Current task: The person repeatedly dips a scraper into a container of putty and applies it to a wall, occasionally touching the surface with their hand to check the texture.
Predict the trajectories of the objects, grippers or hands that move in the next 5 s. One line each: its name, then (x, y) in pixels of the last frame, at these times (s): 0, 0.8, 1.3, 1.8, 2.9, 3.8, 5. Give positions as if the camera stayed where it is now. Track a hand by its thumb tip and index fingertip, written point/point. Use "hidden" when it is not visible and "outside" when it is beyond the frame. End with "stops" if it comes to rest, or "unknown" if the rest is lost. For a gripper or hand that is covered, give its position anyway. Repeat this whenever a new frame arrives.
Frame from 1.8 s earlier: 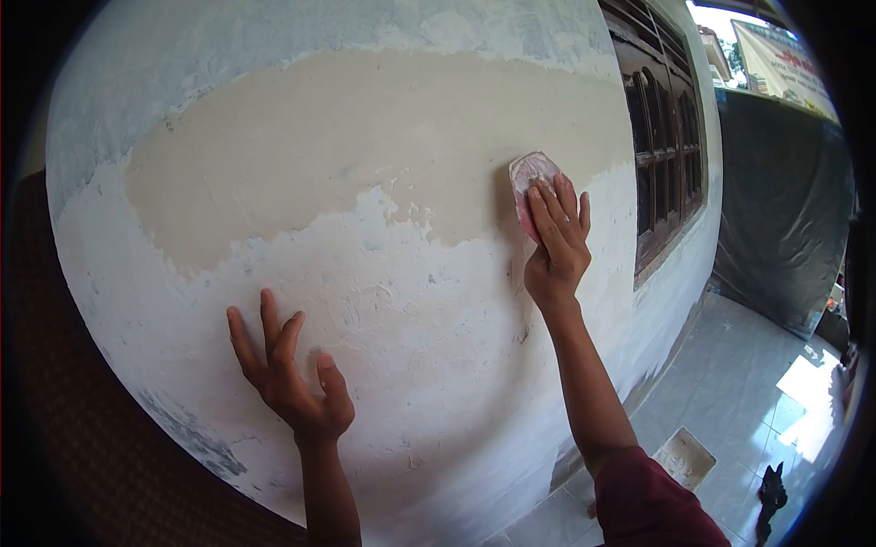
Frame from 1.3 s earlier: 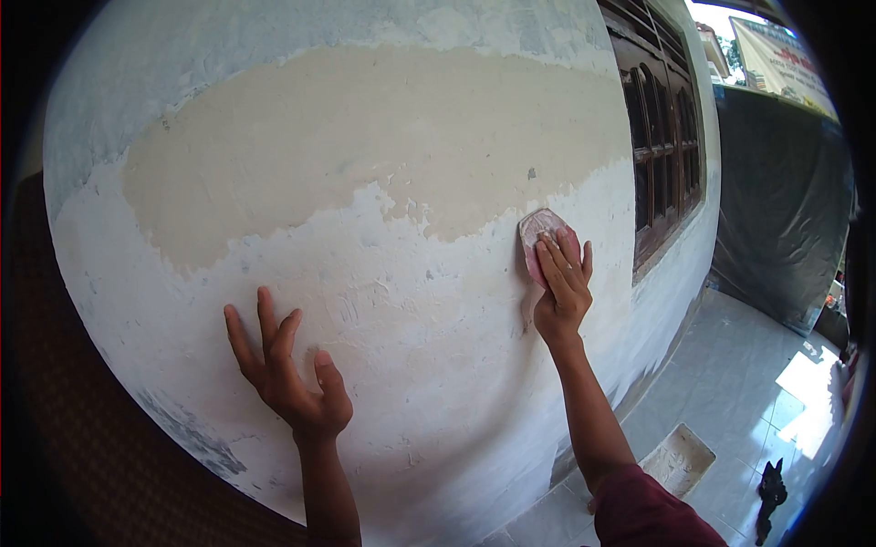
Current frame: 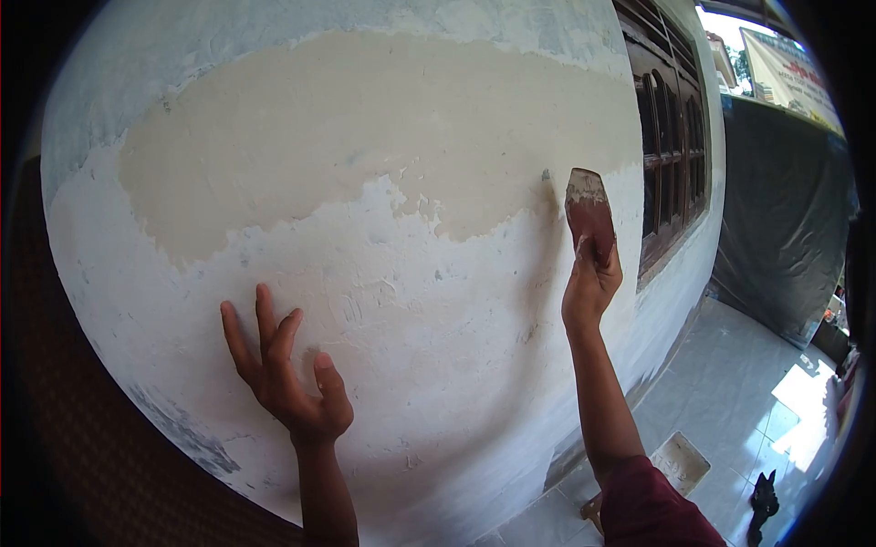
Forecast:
red plastic putty scraper: (590, 215) (554, 209) (562, 204) (577, 236) (763, 321) (727, 457) (652, 515)
left hand: (320, 353)/(292, 314) (319, 353)/(291, 316) (320, 351)/(291, 316) (321, 358)/(294, 319) (696, 355)/(698, 322) (683, 440)/(695, 422) (637, 490)/(649, 477)
right hand: (583, 238)/(588, 209) (562, 237)/(545, 200) (570, 230)/(561, 195) (576, 262)/(575, 225) (760, 340)/(767, 314) (722, 469)/(731, 453) (644, 520)/(650, 511)

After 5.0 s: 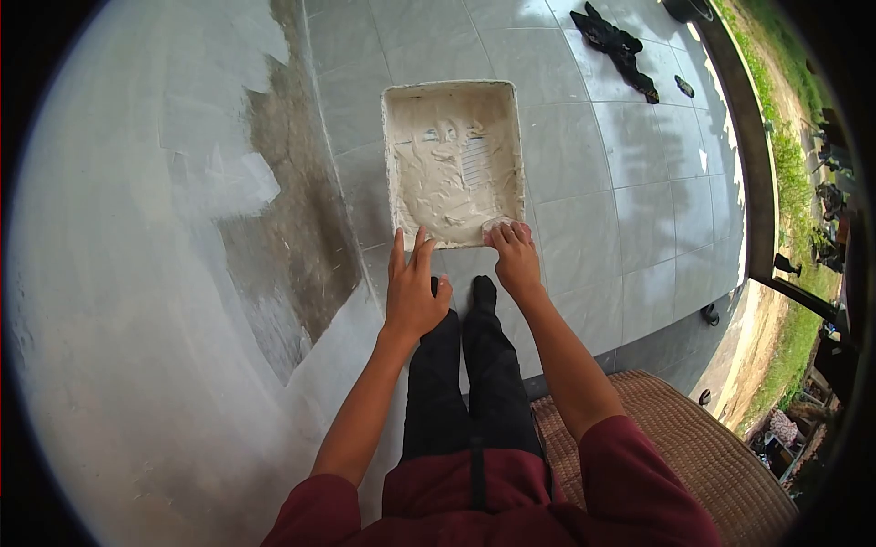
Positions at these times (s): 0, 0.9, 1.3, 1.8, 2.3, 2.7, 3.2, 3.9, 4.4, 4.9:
red plastic putty scraper: (504, 231) (463, 237) (477, 202) outside hidden hidden hidden hidden hidden hidden
left hand: (440, 279)/(432, 239) (424, 286)/(409, 246) (408, 312)/(382, 270) (269, 533)/(170, 508) unknown
right hand: (500, 249)/(492, 228) (464, 244)/(463, 238) (485, 210)/(474, 190) unknown

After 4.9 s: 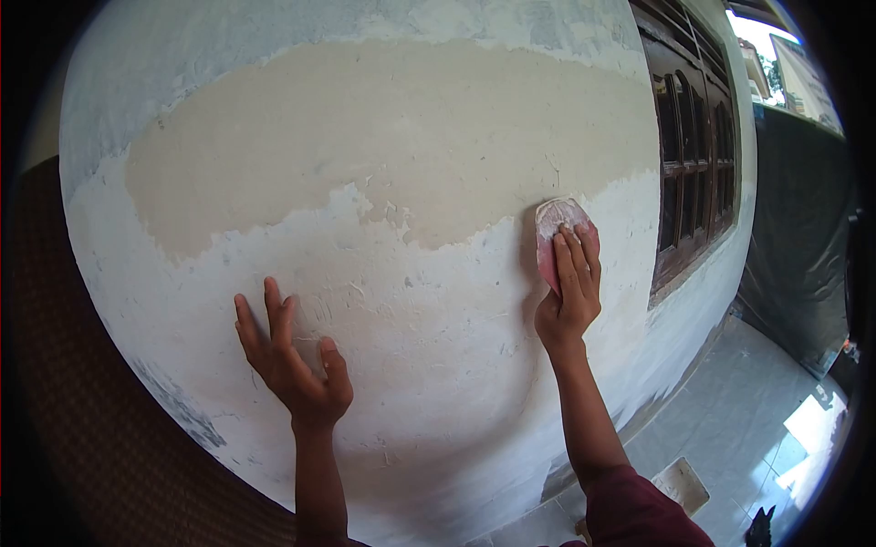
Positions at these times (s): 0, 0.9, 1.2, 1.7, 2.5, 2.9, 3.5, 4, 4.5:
red plastic putty scraper: (564, 241) (551, 216) (563, 260) (563, 214) (554, 284) (418, 259) (390, 236) (396, 212) (408, 237)
right hand: (563, 263)/(554, 229) (556, 247)/(542, 209) (566, 282)/(553, 250) (567, 246)/(554, 204) (554, 307)/(544, 277) (427, 291)/(397, 255) (405, 275)/(367, 228) (413, 257)/(374, 202) (418, 273)/(379, 229)

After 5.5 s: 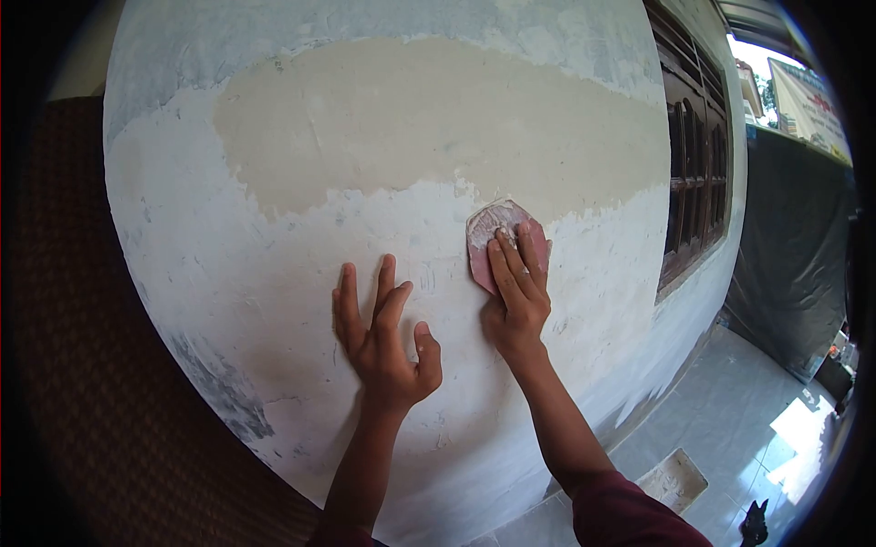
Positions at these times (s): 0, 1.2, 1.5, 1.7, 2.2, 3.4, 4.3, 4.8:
red plastic putty scraper: (505, 246) (520, 220) (534, 252) (531, 231) (562, 261) (516, 242) (505, 276) (500, 272)
left hand: (416, 325)/(402, 284) (416, 325)/(404, 286) (412, 326)/(401, 289) (413, 326)/(401, 290) (411, 328)/(400, 292) (414, 332)/(392, 299) (413, 328)/(400, 293) (414, 324)/(403, 292)
right hand: (507, 275)/(490, 240) (536, 222)/(533, 225) (550, 251)/(550, 255) (553, 231)/(548, 235) (580, 266)/(582, 264) (527, 275)/(505, 266) (504, 307)/(493, 299) (505, 311)/(484, 296)

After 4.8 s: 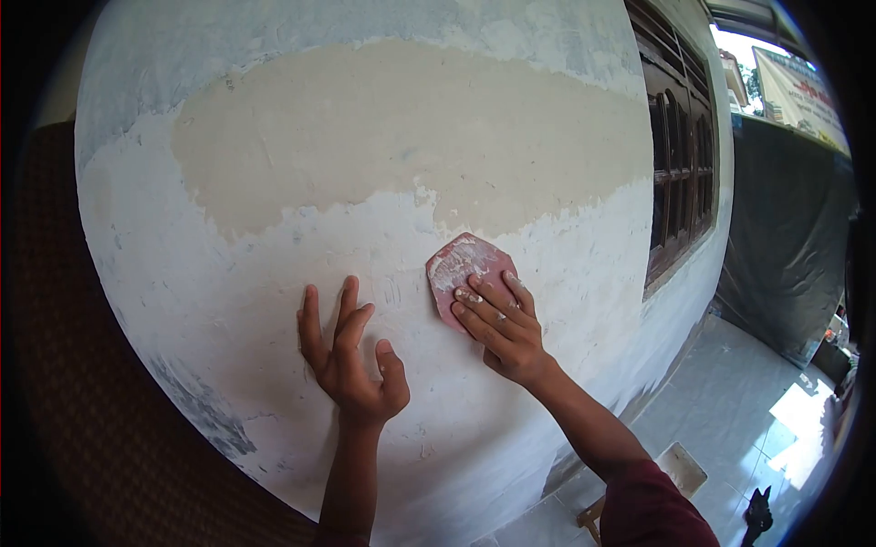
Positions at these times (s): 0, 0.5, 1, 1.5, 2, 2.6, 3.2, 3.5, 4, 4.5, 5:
red plastic putty scraper: (471, 280) (469, 301) (547, 322) (688, 357) (741, 417) (719, 465) (655, 510) (648, 509) (650, 516) (639, 491) (699, 460)
left hand: (380, 340)/(366, 308) (378, 348)/(366, 317) (466, 368)/(457, 333) (638, 371)/(636, 343) (701, 416)/(707, 392) (684, 451)/(697, 431) (639, 500)/(653, 487) (628, 501)/(643, 488) (632, 494)/(645, 480) (632, 490)/(644, 475) (642, 475)/(653, 451)
right hand: (479, 320)/(453, 307) (478, 329)/(451, 308) (539, 339)/(532, 312) (686, 371)/(687, 346) (738, 424)/(749, 400) (714, 470)/(723, 457) (655, 511)/(656, 510) (644, 511)/(646, 509) (644, 518)/(645, 516) (637, 494)/(639, 493) (694, 464)/(700, 453)

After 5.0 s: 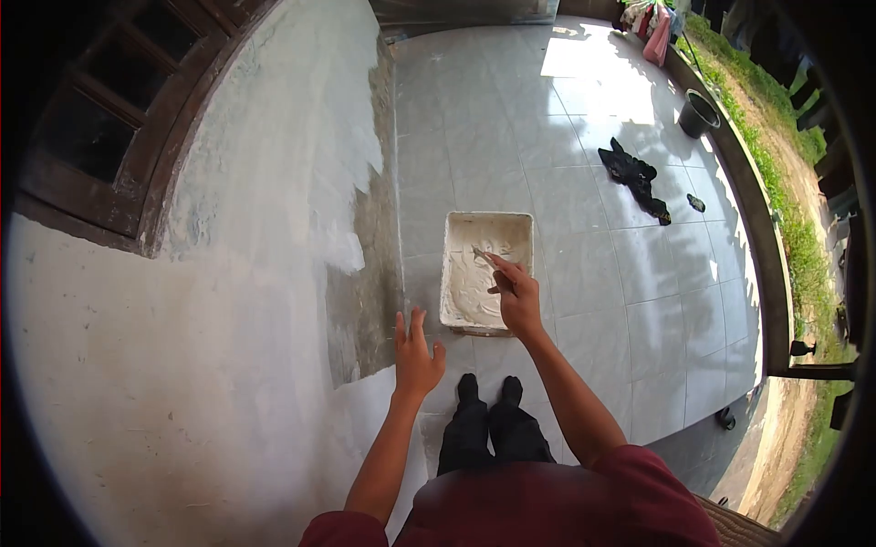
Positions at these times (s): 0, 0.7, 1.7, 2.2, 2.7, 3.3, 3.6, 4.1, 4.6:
red plastic putty scraper: (494, 265) (357, 284) hidden hidden hidden hidden hidden hidden hidden
left hand: (436, 344)/(417, 309) (297, 431)/(246, 399) unknown
right hand: (493, 276)/(487, 255) (385, 288)/(358, 257) unknown

